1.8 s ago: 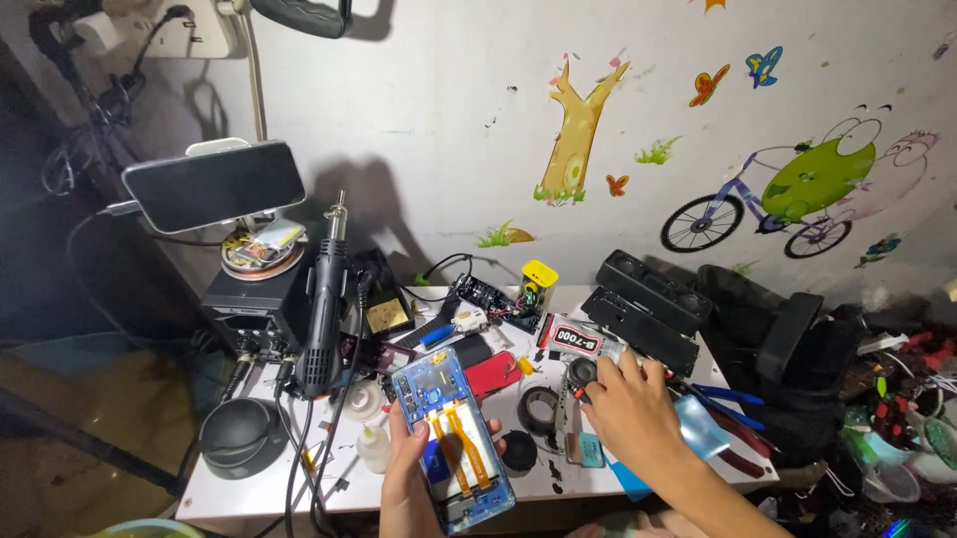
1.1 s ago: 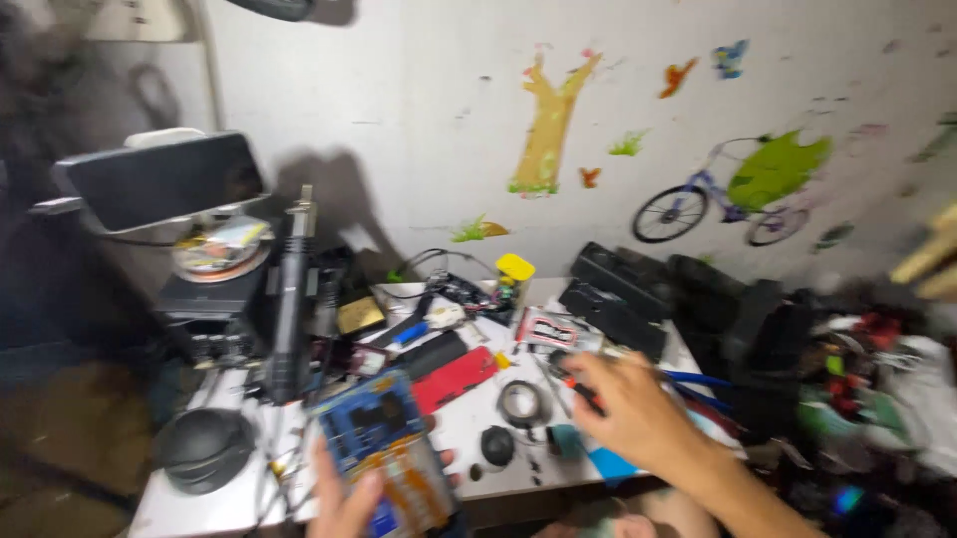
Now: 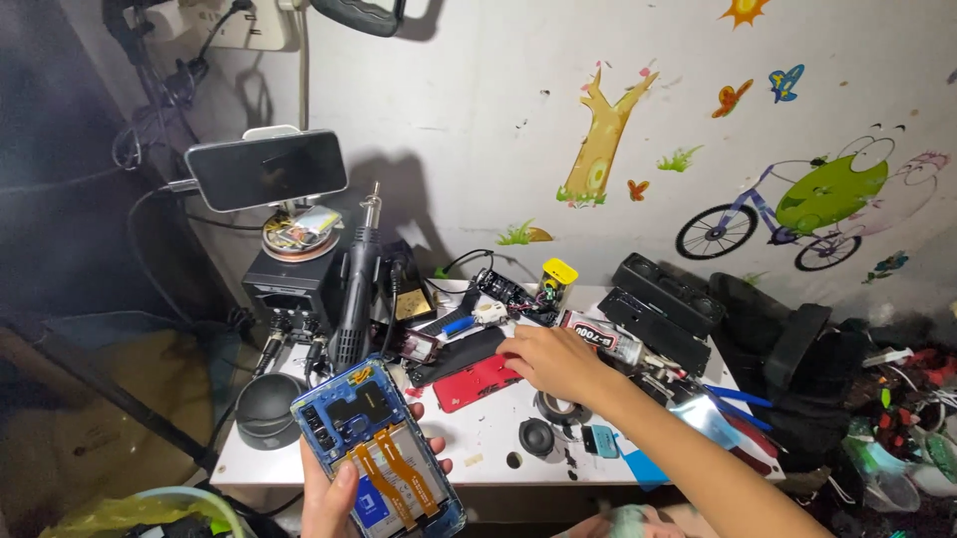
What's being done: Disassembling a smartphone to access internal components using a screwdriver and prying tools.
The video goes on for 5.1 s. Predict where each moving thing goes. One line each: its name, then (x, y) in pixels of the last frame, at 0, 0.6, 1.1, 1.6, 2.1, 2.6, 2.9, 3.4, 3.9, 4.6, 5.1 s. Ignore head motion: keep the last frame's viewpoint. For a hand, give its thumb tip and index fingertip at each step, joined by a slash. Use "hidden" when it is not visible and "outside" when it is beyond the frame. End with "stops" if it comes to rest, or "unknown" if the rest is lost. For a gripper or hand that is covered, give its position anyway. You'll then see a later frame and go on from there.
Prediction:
opened blue smartphone: (377, 456) (380, 453) (393, 451) (453, 450) (479, 457) (402, 464) (400, 461) (401, 461) (413, 458) (432, 453) (462, 451)
orange and black screwdriver: hidden hidden hidden (553, 440) (589, 446) hidden hidden hidden hidden hidden (533, 454)
left hand: (352, 455)/(352, 395) (356, 451)/(355, 395) (367, 447)/(352, 390) (444, 443)/(448, 403) (491, 463)/(492, 441) (383, 455)/(387, 409) (387, 449)/(394, 406) (384, 446)/(389, 401) (398, 437)/(403, 395) (421, 433)/(426, 393) (462, 432)/(465, 419)
right hand: (508, 359)/(502, 354) (505, 372)/(514, 374) (506, 365)/(508, 369) (524, 377)/(525, 385) (558, 425)/(546, 430) (504, 356)/(501, 366) (524, 350)/(515, 354) (525, 358)/(523, 366) (517, 362)/(516, 364) (515, 325)/(515, 326) (486, 446)/(479, 444)

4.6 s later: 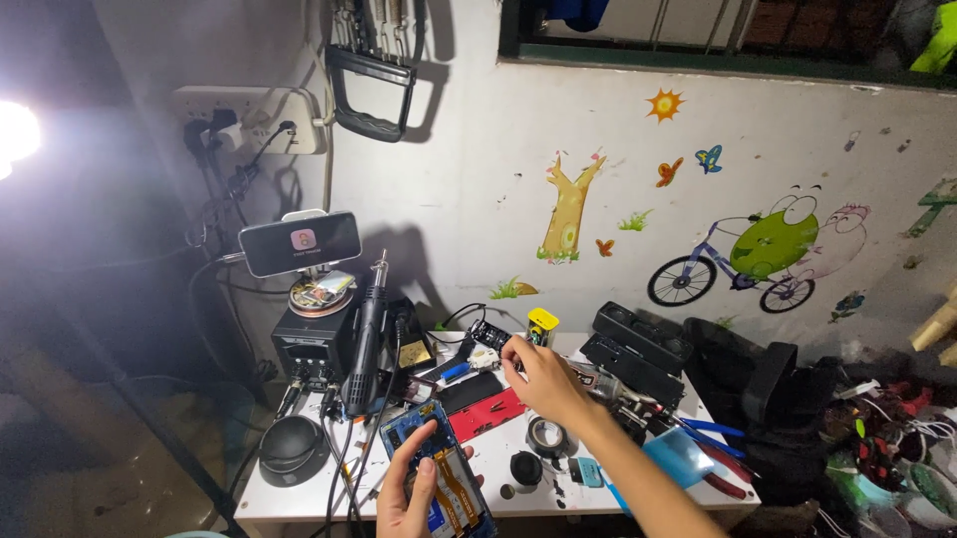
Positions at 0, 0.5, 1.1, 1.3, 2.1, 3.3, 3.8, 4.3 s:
opened blue smartphone: (438, 475) (464, 476) (460, 479) (461, 479) (483, 491) (474, 490) (464, 476) (469, 479)
orange and black screwdriver: hidden (524, 466) (533, 483) (528, 490) (564, 508) (556, 489) (575, 481) (590, 475)
left hand: (428, 455)/(432, 424) (463, 457)/(467, 447) (466, 465)/(469, 473) (466, 474)/(470, 483) (492, 490)/(495, 464) (457, 471)/(435, 428) (494, 478)/(418, 426) (495, 476)/(437, 420)
right hand: (508, 365)/(508, 366) (482, 458)/(477, 457) (496, 477)/(483, 472) (538, 486)/(488, 456) (535, 504)/(525, 480) (560, 484)/(554, 481) outside/(530, 516) (577, 476)/(579, 491)

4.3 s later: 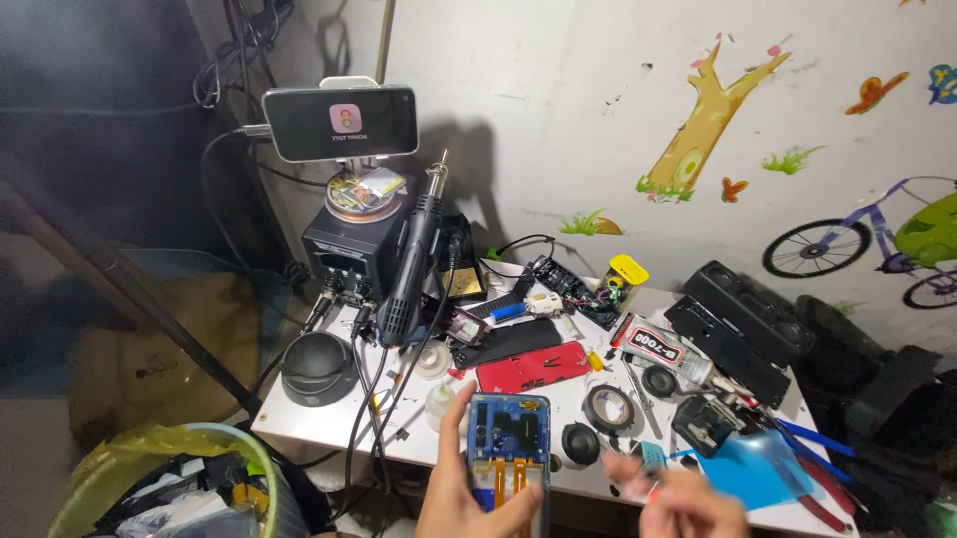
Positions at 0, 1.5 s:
orange and black screwdriver: (652, 481) outside
left hand: (544, 480)/(476, 384) (502, 506)/(486, 414)
right hand: (634, 476)/(635, 497) (863, 507)/(847, 484)

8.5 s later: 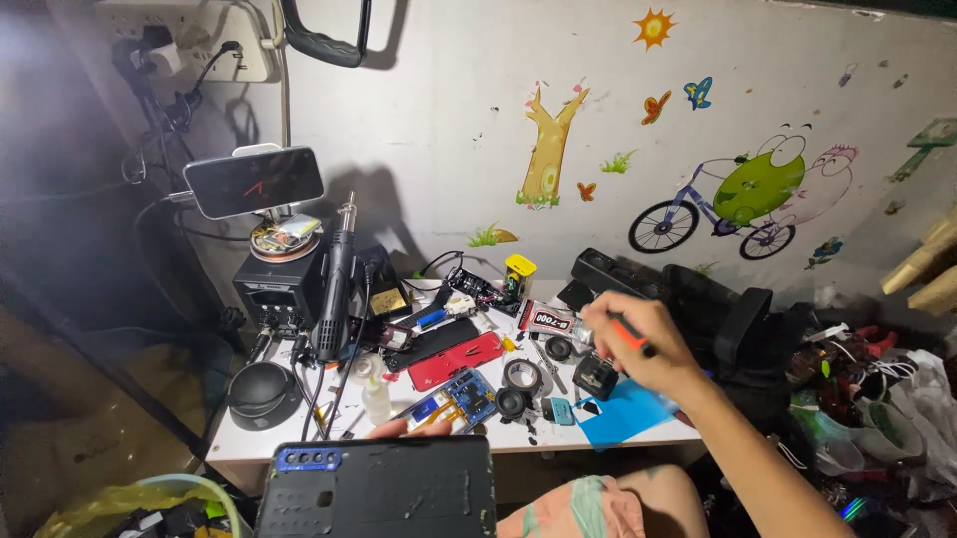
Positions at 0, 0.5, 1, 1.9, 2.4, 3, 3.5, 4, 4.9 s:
orange and black screwdriver: (625, 333) (599, 355) (594, 458) (567, 479) (610, 479) (577, 477) (579, 469) (621, 438) (554, 476)
black phone back cover: hidden hidden (425, 477) (466, 491) (447, 485) (524, 480) (512, 474) (539, 472) (498, 487)
right hand: (586, 313)/(593, 340) (568, 337)/(559, 328) (553, 481)/(528, 461) (547, 498)/(551, 491) (576, 467)/(575, 476) (568, 488)/(550, 449) (560, 483)/(561, 470) (566, 423)/(558, 418) (517, 466)/(564, 485)

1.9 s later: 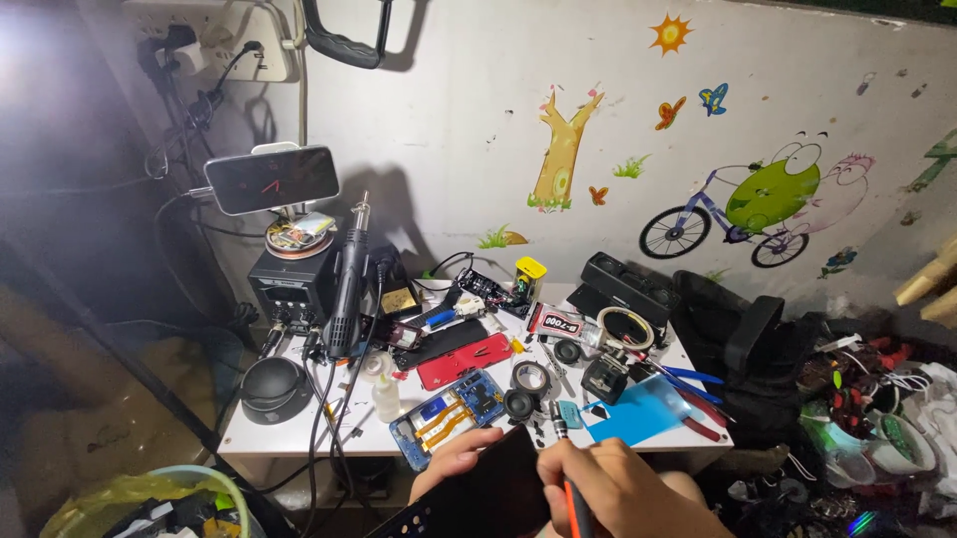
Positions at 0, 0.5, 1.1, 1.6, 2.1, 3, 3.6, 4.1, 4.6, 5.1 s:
orange and black screwdriver: (573, 486) (617, 487) (583, 483) (585, 476) (628, 446) (560, 482) (558, 476) (556, 471) (570, 474) (576, 468)
black phone back cover: (471, 495) (452, 488) (530, 485) (518, 479) (544, 478) (503, 491) (497, 484) stops
left hand: (479, 492)/(475, 458) (442, 459)/(480, 425) (511, 533)/(520, 476) (490, 526)/(483, 506) (479, 473)/(499, 439) (513, 480)/(520, 461) unknown
right hand: (552, 504)/(556, 497) (583, 474)/(581, 483) (573, 495)/(556, 455) (566, 490)/(567, 476) (573, 429)/(565, 423) (523, 471)/(570, 492) unknown

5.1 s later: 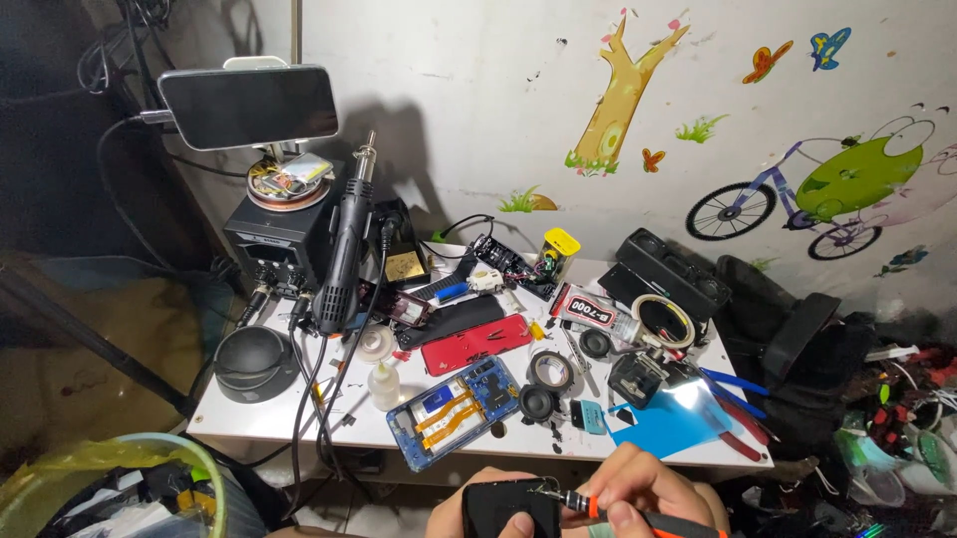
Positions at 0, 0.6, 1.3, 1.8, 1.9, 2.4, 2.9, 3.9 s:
orange and black screwdriver: (621, 514) (618, 517) (617, 527) (607, 528) (605, 527) (607, 529) (614, 534) outside
black phone back cover: (511, 511) (509, 511) (521, 517) (519, 516) (519, 517) (518, 517) (514, 517) (514, 537)
left hand: (533, 505)/(535, 481) (529, 506)/(531, 479) (517, 496)/(550, 491) (510, 492)/(541, 486) (513, 493)/(543, 487) (511, 490)/(540, 485) (508, 486)/(541, 482) (501, 503)/(530, 484)
right hand: (617, 494)/(607, 495) (609, 503)/(602, 502) (591, 501)/(585, 510) (609, 515)/(600, 512) (605, 510)/(596, 514) (610, 523)/(603, 516) (593, 507)/(584, 515) outside

